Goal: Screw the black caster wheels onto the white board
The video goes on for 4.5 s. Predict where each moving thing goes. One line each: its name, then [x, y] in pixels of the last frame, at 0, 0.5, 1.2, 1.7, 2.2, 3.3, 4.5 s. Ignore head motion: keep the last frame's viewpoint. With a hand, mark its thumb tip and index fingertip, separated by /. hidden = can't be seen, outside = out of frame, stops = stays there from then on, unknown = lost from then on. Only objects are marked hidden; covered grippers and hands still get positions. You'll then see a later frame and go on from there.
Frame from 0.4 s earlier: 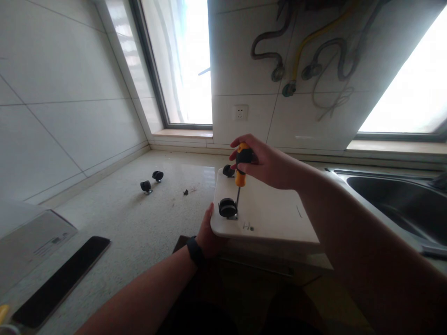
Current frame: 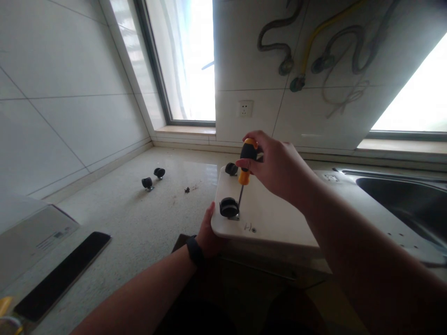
orange and black screwdriver: [245, 170] [276, 147] [294, 184] [294, 186] [291, 190] [295, 211] [293, 215]
small screw: hidden hidden hidden hidden [185, 190] [239, 209] [235, 205]
left hand: [217, 203]/[232, 202] [217, 202]/[234, 204] [207, 195]/[216, 202] [184, 193]/[184, 188] [186, 191]/[186, 191] [235, 206]/[230, 216] [238, 208]/[234, 210]
right hand: [236, 163]/[243, 141] [276, 137]/[289, 115] [315, 177]/[316, 182] [314, 183]/[318, 185] [312, 185]/[316, 185] [328, 212]/[328, 212] [329, 219]/[337, 215]

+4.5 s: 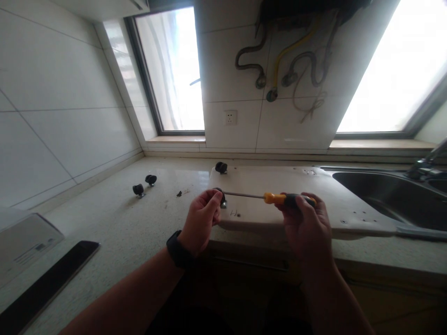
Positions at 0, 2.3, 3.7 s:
orange and black screwdriver: [272, 198] [246, 168] [229, 163]
small screw: [221, 193] [222, 203] [219, 203]
left hand: [224, 194]/[221, 198] [205, 196]/[206, 194] [205, 194]/[221, 199]
right hand: [298, 196]/[306, 194] [249, 151]/[250, 138] [227, 151]/[222, 131]

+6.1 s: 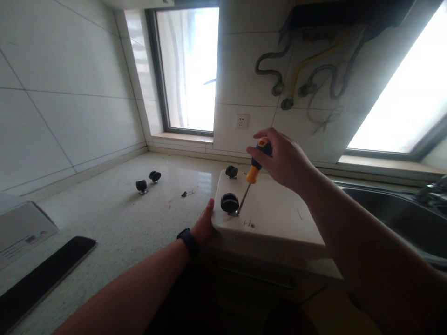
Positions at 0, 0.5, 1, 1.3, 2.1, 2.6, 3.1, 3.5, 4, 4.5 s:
right hand: [247, 151]/[254, 141] [253, 160]/[248, 138] [258, 153]/[249, 132] [247, 158]/[251, 143] [254, 160]/[251, 137] [260, 154]/[259, 141] [248, 157]/[259, 147] [255, 159]/[253, 138] [249, 158]/[253, 140] [246, 161]/[256, 144]

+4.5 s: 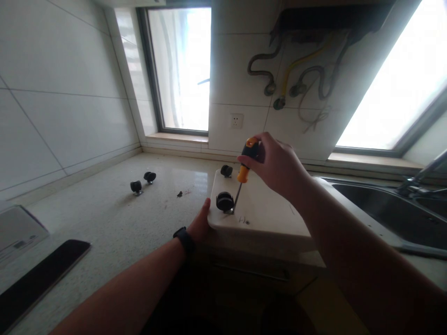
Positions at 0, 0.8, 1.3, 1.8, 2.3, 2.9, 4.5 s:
right hand: [239, 160]/[249, 143] [240, 157]/[251, 146] [244, 159]/[240, 138] [245, 152]/[238, 137] [234, 160]/[248, 145] [240, 160]/[238, 142] [238, 163]/[240, 142]

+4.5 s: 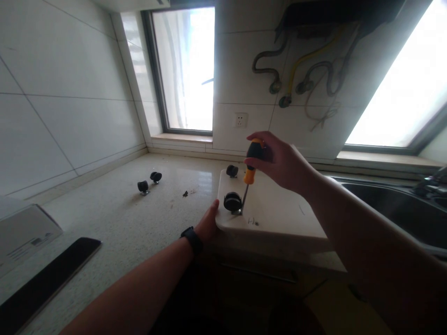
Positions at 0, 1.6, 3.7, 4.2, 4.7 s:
orange and black screwdriver: [250, 172] [259, 173] hidden outside [418, 310]
right hand: [245, 163]/[247, 141] [249, 156]/[262, 148] unknown

